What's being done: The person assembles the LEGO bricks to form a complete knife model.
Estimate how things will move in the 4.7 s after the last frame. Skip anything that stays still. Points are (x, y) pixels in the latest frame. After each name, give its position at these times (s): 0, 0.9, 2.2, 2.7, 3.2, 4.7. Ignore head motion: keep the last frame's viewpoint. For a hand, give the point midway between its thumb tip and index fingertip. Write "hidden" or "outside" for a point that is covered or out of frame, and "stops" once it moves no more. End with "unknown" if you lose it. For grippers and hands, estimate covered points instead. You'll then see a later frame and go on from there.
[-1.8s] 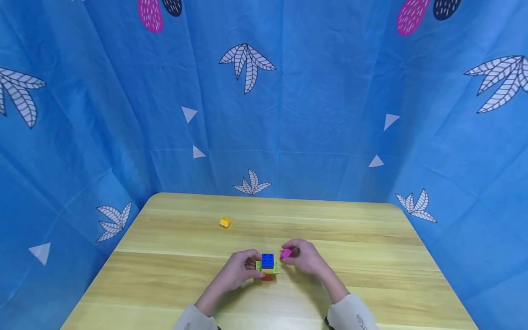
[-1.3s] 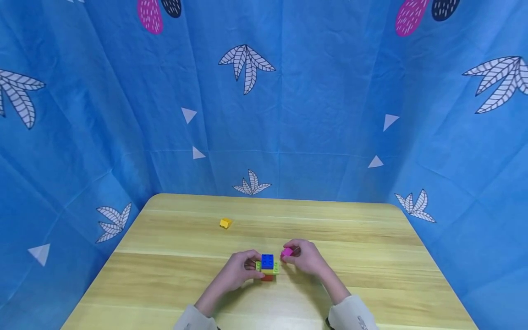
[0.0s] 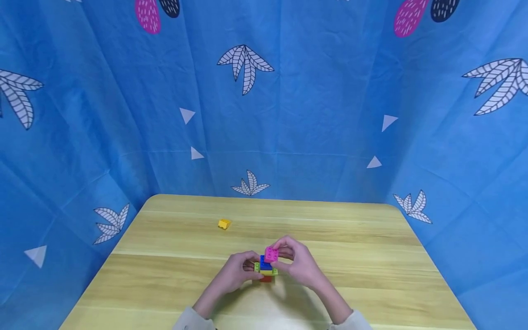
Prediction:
left hand: (265, 269) (266, 269) (267, 270) (267, 269) (266, 270) (230, 224)
right hand: (273, 256) (267, 259) (267, 259) (267, 260) (270, 264) (273, 272)

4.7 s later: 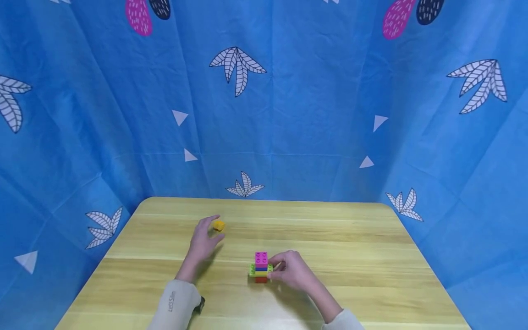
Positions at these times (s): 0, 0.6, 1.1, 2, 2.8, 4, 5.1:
yellow sloped brick: (219, 225) (221, 227) (229, 229) (235, 242) (239, 246) (253, 251) (260, 253)
left hand: (225, 225) (225, 226) (232, 228) (238, 238) (243, 241) (258, 249) (269, 253)

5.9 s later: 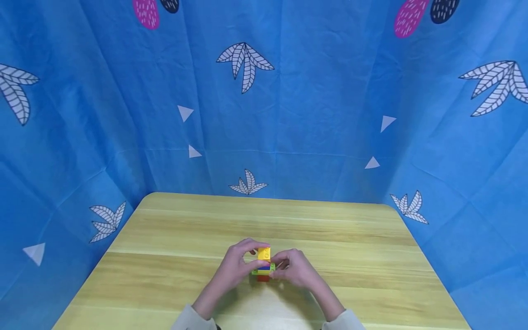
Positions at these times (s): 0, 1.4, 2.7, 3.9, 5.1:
pink square brick: (265, 261) (265, 261) (265, 261) (265, 261) (266, 245)
yellow sloped brick: (264, 254) (264, 254) (264, 255) (265, 254) (266, 235)
multicolored brick stack with green crossguard: (263, 272) (263, 272) (263, 272) (263, 272) (264, 260)
left hand: (271, 253) (272, 253) (271, 253) (262, 270) (266, 257)

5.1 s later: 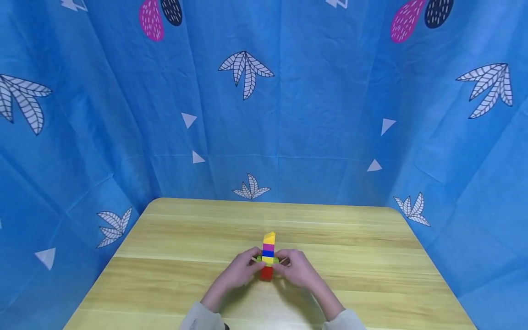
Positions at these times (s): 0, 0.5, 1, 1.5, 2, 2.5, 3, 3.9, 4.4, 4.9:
pink square brick: (268, 247) (273, 234) (274, 222) stops
yellow sloped brick: (269, 238) (273, 227) (274, 214) stops
multicolored brick stack with green crossguard: (267, 263) (272, 251) (273, 238) (274, 234) stops
left hand: (269, 260) (274, 247) (274, 235) (273, 230) stops
right hand: (272, 262) (275, 250) (276, 240) (278, 233) stops

